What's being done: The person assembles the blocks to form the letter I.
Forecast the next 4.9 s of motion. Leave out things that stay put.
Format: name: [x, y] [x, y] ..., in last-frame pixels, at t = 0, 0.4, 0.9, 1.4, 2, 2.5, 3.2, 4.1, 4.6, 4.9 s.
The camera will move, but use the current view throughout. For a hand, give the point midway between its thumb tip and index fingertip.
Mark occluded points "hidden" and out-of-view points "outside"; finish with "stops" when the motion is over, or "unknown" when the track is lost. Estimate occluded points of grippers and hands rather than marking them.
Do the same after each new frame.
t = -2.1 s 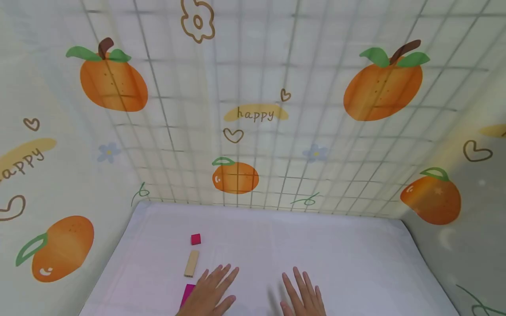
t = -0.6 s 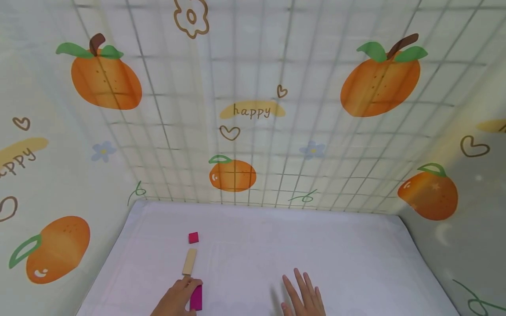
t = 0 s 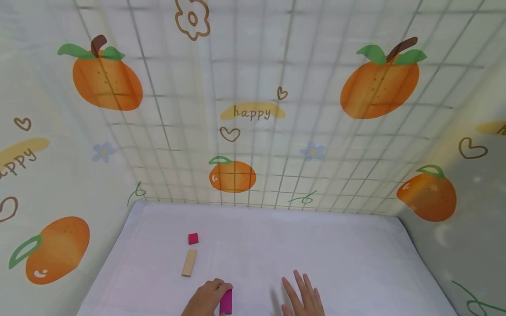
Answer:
magenta rectangular block: [226, 302] [243, 304] [263, 304] [267, 303] stops
left hand: [249, 296] [267, 299] [283, 302] [287, 302] [287, 302] [286, 302] [285, 300] [214, 257] [209, 260] [209, 259]
right hand: [297, 287] [294, 289] [286, 300] [282, 307] stops

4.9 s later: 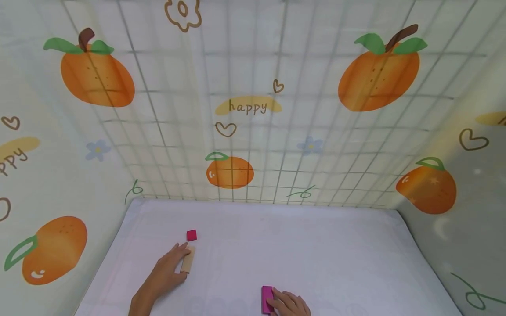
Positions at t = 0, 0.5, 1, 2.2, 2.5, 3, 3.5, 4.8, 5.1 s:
plain wooden rectangular block: [188, 259] [188, 259] [188, 260] [230, 253] [248, 259] [264, 269] stops
left hand: [208, 256] [208, 259] [208, 260] [249, 255] [266, 261] [280, 272] stops

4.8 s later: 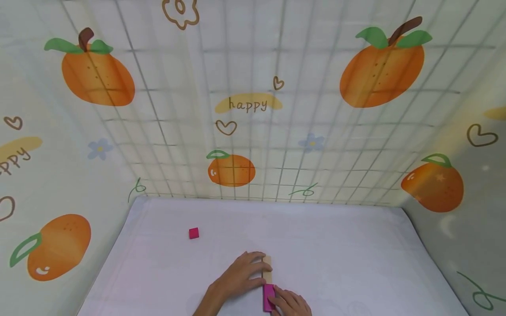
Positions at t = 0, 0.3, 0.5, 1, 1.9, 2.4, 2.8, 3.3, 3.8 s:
small red cube: [194, 233] [194, 233] [194, 233] [194, 233] [194, 233] [194, 232] [194, 232] [193, 232] [220, 221]

